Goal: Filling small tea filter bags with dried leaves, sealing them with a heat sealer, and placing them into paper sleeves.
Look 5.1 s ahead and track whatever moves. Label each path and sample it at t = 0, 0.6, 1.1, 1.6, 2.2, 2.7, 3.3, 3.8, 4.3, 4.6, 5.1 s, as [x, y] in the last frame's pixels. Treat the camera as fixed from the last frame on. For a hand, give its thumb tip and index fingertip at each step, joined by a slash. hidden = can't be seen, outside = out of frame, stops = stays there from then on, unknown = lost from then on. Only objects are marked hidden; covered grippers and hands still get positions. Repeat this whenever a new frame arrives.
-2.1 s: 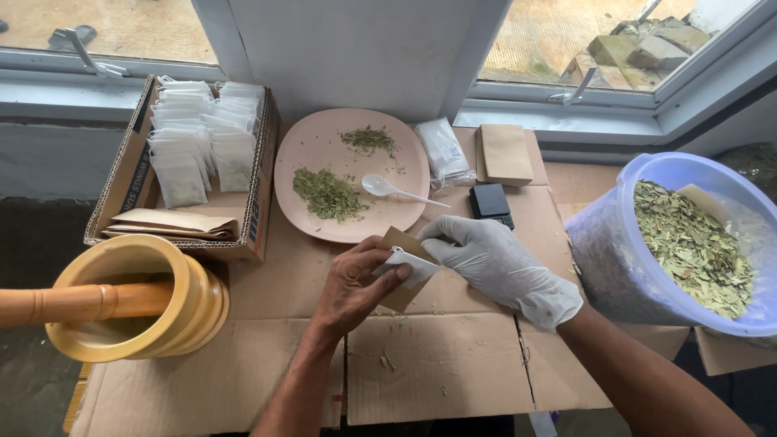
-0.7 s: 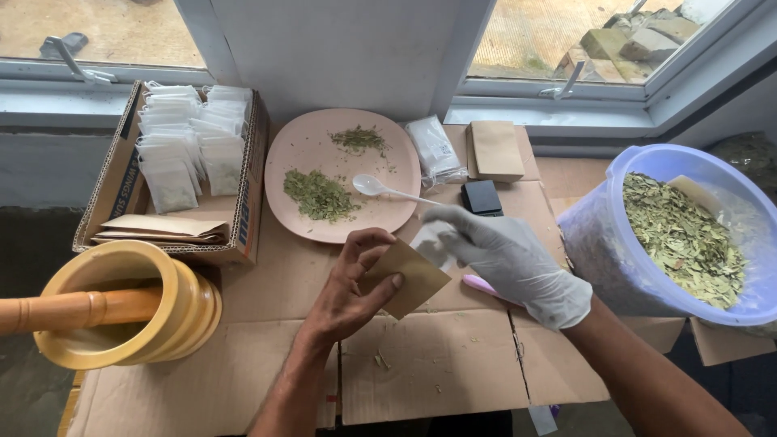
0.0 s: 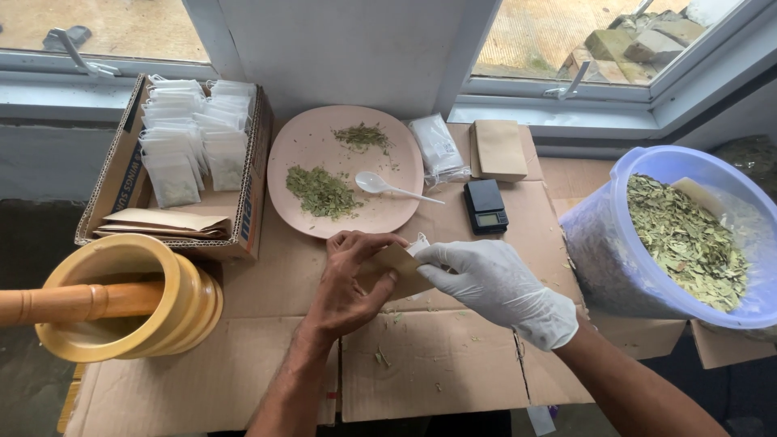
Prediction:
white filled tea filter bag: [419, 249] [427, 241] [421, 281] [431, 274] [441, 267] [446, 275] [451, 284] [449, 267] [453, 243] [438, 227] [416, 232]
brown paper sleeve: [401, 269] [412, 255] [411, 258] [417, 251] [421, 249] [420, 265] [420, 260] [412, 258] [410, 258] [411, 258] [398, 248]
left hand: [392, 279]/[404, 242] [398, 253]/[397, 220] [407, 254]/[411, 225] [401, 260]/[416, 224] [428, 291]/[434, 199] [416, 302]/[434, 210] [419, 284]/[433, 221] [418, 280]/[405, 236] [425, 285]/[401, 232] [433, 286]/[402, 228] [431, 269]/[384, 222]
right hand: [424, 266]/[414, 259] [417, 265]/[420, 261] [407, 266]/[410, 274] [426, 257]/[423, 259] [441, 244]/[437, 242] [426, 268]/[436, 258] [437, 262]/[441, 256] [423, 250]/[436, 249] [462, 245]/[458, 236] [447, 233]/[442, 215] [428, 241]/[429, 158]

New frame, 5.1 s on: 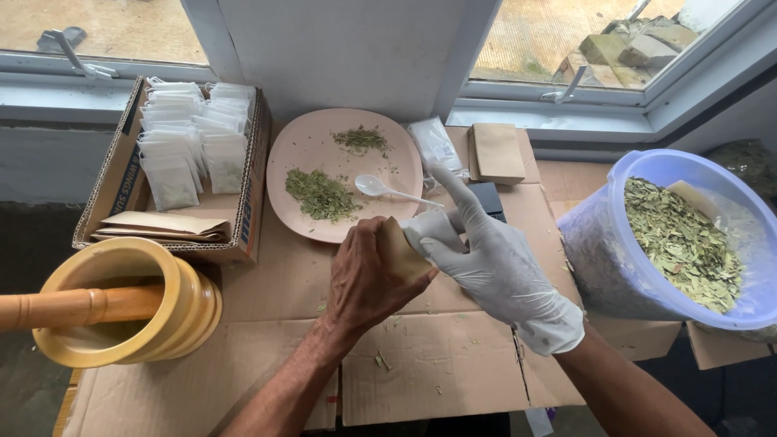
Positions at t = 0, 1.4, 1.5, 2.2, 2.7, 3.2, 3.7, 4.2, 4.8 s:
brown paper sleeve: [399, 251] [390, 246] [388, 244] [386, 246] [398, 245] [419, 248] [412, 261] [409, 252] [401, 252]
left hand: [432, 272]/[385, 226] [417, 255]/[382, 224] [415, 255]/[379, 223] [407, 255]/[386, 228] [400, 267]/[394, 231] [401, 252]/[415, 233] [395, 258]/[404, 244] [358, 241]/[386, 202] [385, 246]/[403, 227]
right hand: [429, 244]/[431, 162] [411, 240]/[400, 227] [404, 243]/[392, 228] [380, 279]/[379, 258] [418, 258]/[416, 242] [433, 260]/[427, 260] [429, 270]/[419, 251] [419, 257]/[409, 234] [409, 269]/[395, 249]

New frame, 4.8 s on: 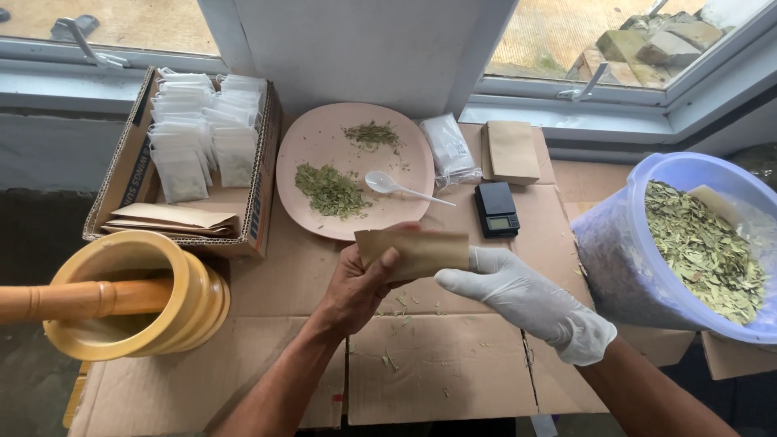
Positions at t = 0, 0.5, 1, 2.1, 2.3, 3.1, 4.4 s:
brown paper sleeve: [413, 252] [409, 264] [415, 271] [406, 240] [405, 241] [419, 273] [405, 274]
left hand: [396, 246]/[415, 226] [410, 271]/[425, 243] [414, 265]/[441, 248] [385, 227]/[408, 229] [385, 232]/[404, 224] [417, 273]/[422, 248] [411, 245]/[410, 250]
right hand: [421, 271]/[407, 250] [414, 290]/[402, 276] [407, 286]/[386, 268] [464, 239]/[468, 215] [493, 232]/[494, 210] [444, 261]/[442, 218] [427, 248]/[430, 245]

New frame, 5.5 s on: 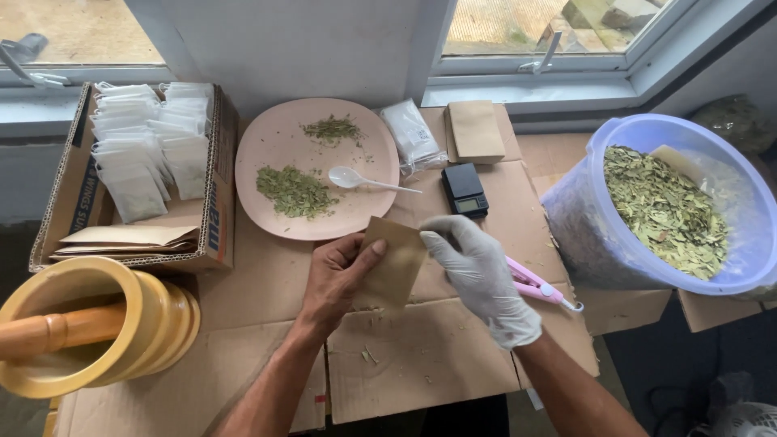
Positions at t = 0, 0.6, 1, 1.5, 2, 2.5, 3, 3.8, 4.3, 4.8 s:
brown paper sleeve: [390, 263] [385, 269] [401, 271] [404, 278] [403, 279] [400, 268] [398, 269] [395, 270] stops
pink heat sealer: [529, 283] [500, 265] [478, 259] [436, 263] [435, 259] [432, 249] [431, 249] [425, 250] [420, 254] [419, 254]
left hand: [389, 241]/[392, 245] [381, 247]/[383, 253] [396, 255]/[402, 259] [398, 262]/[405, 264] [397, 265]/[403, 262] [395, 266]/[396, 242] [397, 263]/[396, 259] [398, 265]/[399, 259] [406, 275]/[408, 259] [406, 275]/[408, 262]
right hand: [425, 230]/[424, 222] [499, 294]/[510, 260] [472, 291]/[476, 239] [444, 288]/[448, 251] [441, 280]/[443, 251] [439, 272]/[441, 249] [435, 272]/[439, 247] [433, 272]/[436, 249] [429, 276]/[431, 254] [428, 276]/[428, 253]

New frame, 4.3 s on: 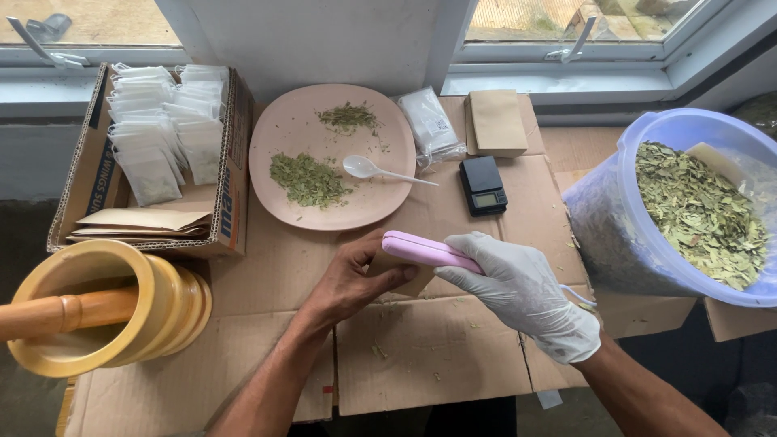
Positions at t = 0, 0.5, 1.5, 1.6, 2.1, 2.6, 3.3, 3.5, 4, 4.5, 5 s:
brown paper sleeve: [406, 267] [404, 269] [405, 272] [405, 272] [406, 274] [401, 266] [406, 233] [429, 249] [423, 262] [250, 173] [167, 203]
pink heat sealer: [437, 254] [436, 255] [436, 255] [436, 255] [438, 254] [495, 229] [504, 257] [498, 261] stops
left hand: [419, 271]/[421, 255] [419, 272]/[422, 258] [419, 271]/[422, 262] [420, 270]/[423, 261] [416, 266]/[422, 259] [400, 259]/[403, 250] [383, 240]/[384, 220] [408, 256]/[409, 234] [411, 268]/[411, 254] [204, 167]/[209, 167] [120, 180]/[113, 203]
right hand: [443, 273]/[445, 250] [441, 273]/[443, 249] [442, 274]/[444, 252] [443, 274]/[443, 252] [444, 274]/[444, 247] [492, 248]/[478, 225] [486, 278]/[495, 225] [452, 272]/[460, 219] [431, 272]/[424, 253] [479, 246]/[475, 229] [521, 259]/[509, 244]

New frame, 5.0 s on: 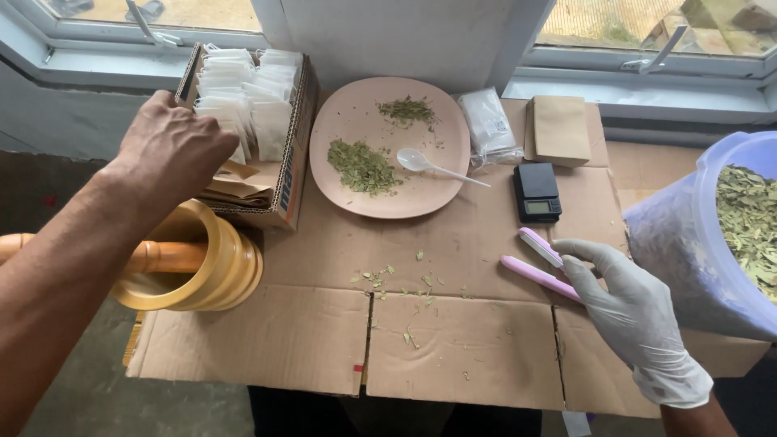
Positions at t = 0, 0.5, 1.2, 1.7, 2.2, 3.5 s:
brown paper sleeve: [237, 171] [241, 183] [240, 188] [238, 190] [237, 189] [219, 188]
left hand: [202, 145]/[194, 165] [222, 165]/[225, 175] [237, 195]/[238, 191] [254, 177]/[241, 182] [254, 177]/[238, 185] [255, 151]/[228, 165]

